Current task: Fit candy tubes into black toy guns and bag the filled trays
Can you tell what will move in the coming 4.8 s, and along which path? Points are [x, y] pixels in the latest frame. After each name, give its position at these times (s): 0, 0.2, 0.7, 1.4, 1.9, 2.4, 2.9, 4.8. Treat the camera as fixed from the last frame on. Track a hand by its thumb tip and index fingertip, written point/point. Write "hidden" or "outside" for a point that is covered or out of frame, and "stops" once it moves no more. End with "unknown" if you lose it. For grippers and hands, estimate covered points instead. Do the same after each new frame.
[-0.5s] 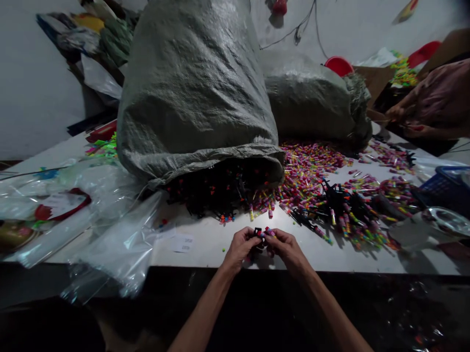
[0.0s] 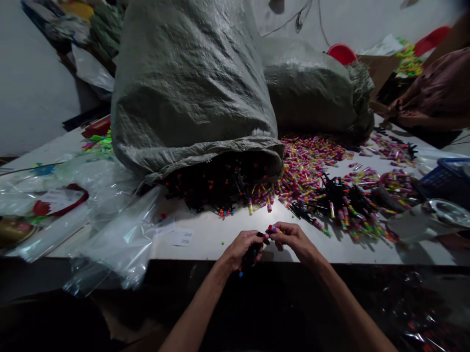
black toy gun: [250, 256] [249, 258] [251, 262] [279, 241] hidden hidden hidden hidden
pink candy tube: [272, 231] [271, 238] [274, 243] [295, 235] hidden hidden hidden hidden
black toy gun: hidden hidden hidden hidden hidden [247, 231] [257, 239] hidden
pink candy tube: hidden [274, 228] [276, 228] [302, 225] [280, 221] [268, 220] [269, 231] hidden
left hand: [265, 240]/[267, 243] [265, 246]/[269, 252] [268, 255]/[273, 264] [268, 235]/[273, 235] [232, 214]/[232, 210] [248, 235]/[253, 226] [264, 239]/[268, 238] [238, 213]/[236, 215]
right hand: [272, 234]/[269, 237] [274, 236]/[272, 241] [274, 237]/[276, 245] [300, 232]/[302, 239] [279, 224]/[277, 225] [268, 219]/[264, 218] [272, 231]/[267, 232] [254, 214]/[253, 210]

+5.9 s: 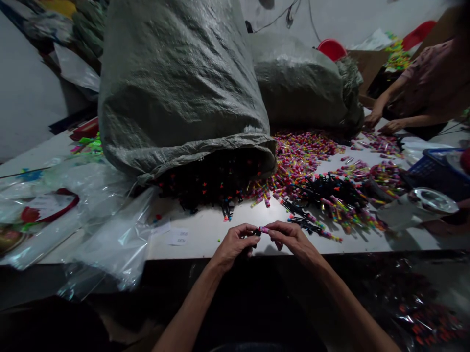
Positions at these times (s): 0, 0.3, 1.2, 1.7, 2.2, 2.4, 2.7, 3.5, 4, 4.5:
black toy gun: [252, 236] [254, 238] [253, 250] [264, 260] [303, 216] stops
pink candy tube: [266, 231] [267, 234] [269, 241] [274, 253] [311, 242] [330, 236] stops
black toy gun: [227, 209] [227, 209] [227, 209] [227, 209] [228, 212] [228, 210] [227, 206] [245, 230] [247, 235] [243, 246]
pink candy tube: hidden hidden hidden hidden hidden hidden hidden [258, 219] [263, 225] [266, 231]
left hand: [261, 238]/[261, 233] [259, 241]/[263, 240] [261, 251]/[269, 254] [275, 262]/[272, 275] [233, 203]/[225, 202] [224, 210]/[221, 204] [234, 207]/[221, 201] [242, 237]/[253, 224] [245, 243]/[257, 229] [245, 247]/[259, 235]
right hand: [271, 231]/[264, 232] [272, 234]/[265, 235] [276, 242]/[269, 240] [282, 260]/[269, 260] [306, 205]/[306, 199] [260, 205]/[257, 205] [254, 206]/[250, 203] [263, 218]/[260, 218] [268, 224]/[264, 223] [273, 231]/[265, 228]

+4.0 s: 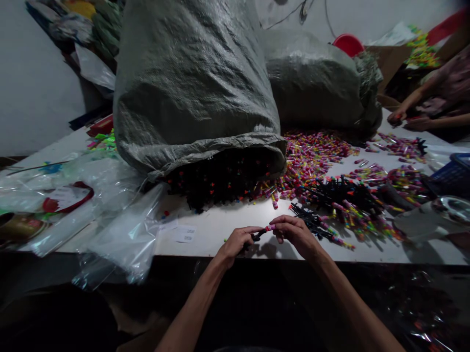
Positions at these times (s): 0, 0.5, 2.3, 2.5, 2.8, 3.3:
black toy gun: [255, 237] [251, 247] hidden hidden hidden hidden
left hand: [252, 244]/[264, 230] [252, 248]/[267, 237] [240, 194]/[249, 195] [242, 201]/[253, 202] [235, 196]/[251, 191] [249, 198]/[250, 195]
right hand: [276, 226]/[272, 225] [282, 234]/[274, 231] [260, 191]/[259, 186] [260, 193]/[257, 186] [262, 197]/[260, 190] [267, 217]/[267, 217]

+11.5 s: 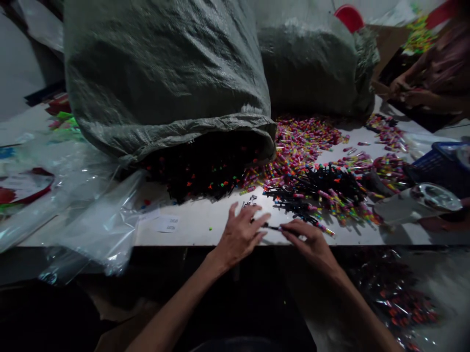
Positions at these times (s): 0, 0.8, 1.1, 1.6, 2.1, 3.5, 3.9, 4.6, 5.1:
black toy gun: [250, 205] [234, 209] [252, 219] [259, 231] [262, 234] hidden hidden hidden hidden
pink candy tube: hidden [253, 191] [270, 214] [269, 230] [271, 234] hidden hidden hidden hidden
black toy gun: hidden hidden hidden hidden hidden hidden [222, 208] [237, 224] [246, 241]
pink candy tube: hidden hidden hidden hidden hidden [255, 226] [261, 225] [265, 224] [257, 235]
left hand: [259, 231]/[263, 220] [236, 212]/[240, 200] [254, 220]/[256, 222] [260, 232]/[259, 235] [264, 234]/[266, 231] [193, 185]/[195, 183] [214, 218]/[228, 214] [249, 225]/[251, 216] [253, 229]/[254, 231]
right hand: [287, 234]/[281, 232] [252, 198]/[249, 194] [270, 215]/[272, 212] [273, 230]/[267, 228] [277, 232]/[271, 232] [251, 215]/[248, 215] [256, 220]/[255, 216] [265, 228]/[262, 223] [260, 238]/[255, 234]

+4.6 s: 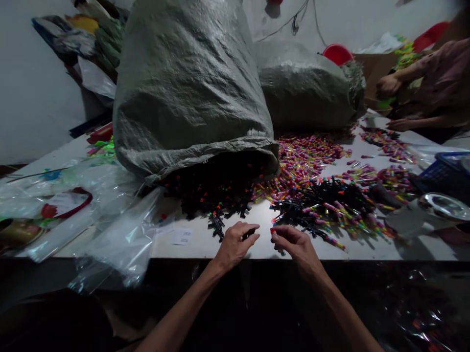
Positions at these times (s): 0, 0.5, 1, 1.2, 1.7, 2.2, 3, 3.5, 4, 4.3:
black toy gun: [248, 234] [256, 250] [261, 254] [263, 255] [281, 259] hidden hidden hidden hidden hidden
pink candy tube: [274, 233] [267, 244] [270, 250] [272, 253] [289, 258] hidden hidden hidden hidden hidden
black toy gun: [216, 226] [216, 226] [216, 226] [216, 226] [216, 226] [223, 233] [239, 255] [246, 263] [247, 281] [249, 273]
pink candy tube: hidden hidden hidden hidden hidden [267, 202] [251, 246] [255, 255] [258, 271] [258, 268]
left hand: [259, 235]/[261, 226] [262, 238]/[264, 240] [266, 254]/[268, 255] [266, 257]/[267, 258] [280, 265]/[284, 254] [223, 235]/[231, 235] [248, 254]/[250, 262] [252, 264]/[255, 274] [256, 287]/[257, 293] [261, 279]/[254, 288]
right hand: [274, 236]/[271, 233] [269, 246]/[264, 243] [273, 250]/[268, 249] [276, 253]/[269, 254] [292, 258]/[289, 261] [270, 204]/[267, 201] [256, 241]/[256, 239] [260, 250]/[259, 252] [260, 265]/[260, 271] [262, 266]/[261, 272]

